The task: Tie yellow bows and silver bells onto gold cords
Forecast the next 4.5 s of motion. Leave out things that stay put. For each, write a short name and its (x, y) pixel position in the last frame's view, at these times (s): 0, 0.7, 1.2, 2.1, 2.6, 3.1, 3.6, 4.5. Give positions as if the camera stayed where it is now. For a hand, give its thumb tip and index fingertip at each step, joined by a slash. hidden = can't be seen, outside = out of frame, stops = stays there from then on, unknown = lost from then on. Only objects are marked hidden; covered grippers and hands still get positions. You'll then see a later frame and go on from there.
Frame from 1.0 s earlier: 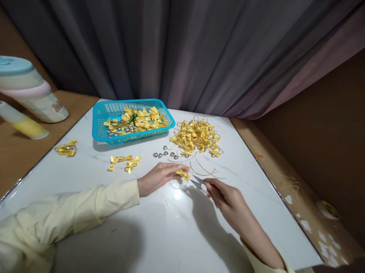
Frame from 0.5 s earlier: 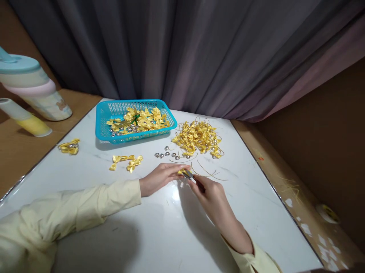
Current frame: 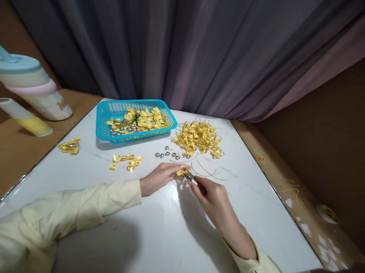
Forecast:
pink thread snips: (193, 179) (191, 178) (188, 177) (188, 175) (188, 174) (208, 180) (211, 184) (230, 191)
left hand: (185, 166)/(191, 168) (186, 167)/(192, 168) (184, 166)/(190, 170) (185, 170)/(182, 177) (186, 171)/(183, 178) (181, 165)/(182, 174) (160, 152)/(158, 159) (188, 178)/(188, 171)
right hand: (192, 181)/(192, 188) (189, 178)/(190, 187) (188, 178)/(184, 175) (187, 180)/(185, 176) (188, 181)/(185, 178) (206, 183)/(208, 190) (207, 184)/(206, 182) (194, 175)/(194, 177)

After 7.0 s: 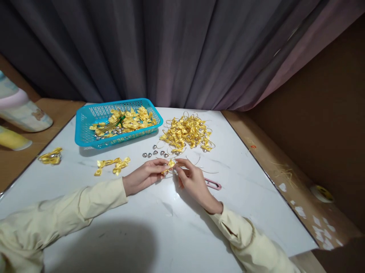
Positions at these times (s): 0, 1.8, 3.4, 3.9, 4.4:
right hand: (179, 169)/(174, 161) (213, 136)/(206, 136) outside/(92, 265) (103, 269)/(105, 249) (105, 265)/(103, 243)

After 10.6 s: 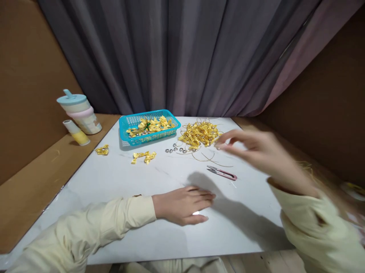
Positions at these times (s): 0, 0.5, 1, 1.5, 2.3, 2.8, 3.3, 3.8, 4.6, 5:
short gold cord: hidden (205, 158) (205, 159) (205, 157) (206, 158) (192, 177) (183, 155) (185, 155) (183, 144) (186, 147)
left hand: (207, 223)/(218, 207) (208, 222)/(218, 206) (202, 181)/(208, 191) (188, 162)/(201, 171) (189, 161)/(200, 169) (184, 150)/(188, 150) (185, 153)/(177, 160) (188, 155)/(179, 166) (180, 141)/(186, 146) (183, 151)/(189, 155)
right hand: (219, 147)/(216, 144) (206, 161)/(209, 161) (208, 157)/(211, 160) (208, 155)/(208, 159) (207, 155)/(210, 159) (193, 178)/(194, 179) (185, 156)/(184, 140) (190, 159)/(188, 168) (186, 146)/(191, 156) (187, 145)/(193, 157)

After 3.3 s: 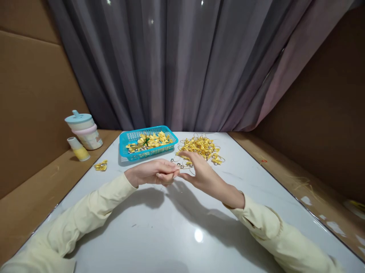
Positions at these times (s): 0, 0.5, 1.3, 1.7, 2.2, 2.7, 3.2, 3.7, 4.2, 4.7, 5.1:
short gold cord: (178, 172) (179, 172) (177, 161) (180, 164) (180, 170) (183, 172) (180, 169) (179, 167) (177, 166) (177, 163) (177, 162)
left hand: (180, 170)/(171, 177) (181, 172)/(173, 183) (175, 158)/(180, 163) (177, 168)/(184, 172) (182, 179)/(181, 177) (182, 172)/(178, 178) (179, 167)/(179, 172) (177, 164)/(176, 169) (177, 164)/(176, 169) (178, 161)/(177, 165) (177, 159)/(177, 165)
right hand: (180, 172)/(179, 156) (184, 176)/(183, 185) (180, 163)/(185, 173) (180, 162)/(186, 174) (179, 169)/(189, 178) (186, 156)/(192, 170) (179, 172)/(177, 178) (179, 171)/(179, 177) (180, 169)/(172, 170) (182, 167)/(175, 166) (183, 166)/(174, 164)

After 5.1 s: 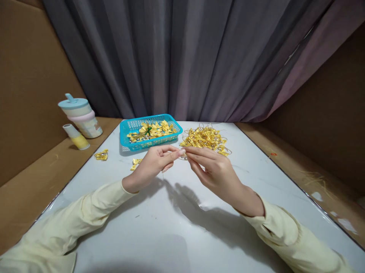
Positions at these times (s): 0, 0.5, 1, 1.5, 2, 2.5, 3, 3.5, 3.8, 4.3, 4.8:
short gold cord: (184, 155) (182, 155) (182, 156) (182, 157) (183, 164) (185, 164) (184, 164) (183, 164) (184, 164) (185, 163) (184, 166)
left hand: (185, 151)/(183, 157) (180, 163)/(183, 151) (180, 163)/(182, 154) (180, 165)/(181, 161) (181, 167)/(182, 170) (183, 163)/(183, 171) (181, 164)/(181, 172) (182, 167)/(183, 172) (183, 166)/(185, 171) (183, 163)/(185, 166) (183, 167)/(185, 172)
right hand: (191, 159)/(180, 157) (190, 162)/(180, 160) (187, 164)/(178, 163) (188, 162)/(180, 161) (189, 166)/(183, 172) (192, 164)/(188, 163) (190, 165)/(186, 167) (194, 167)/(186, 169) (195, 167)/(188, 168) (195, 165)/(190, 167) (195, 169)/(187, 171)

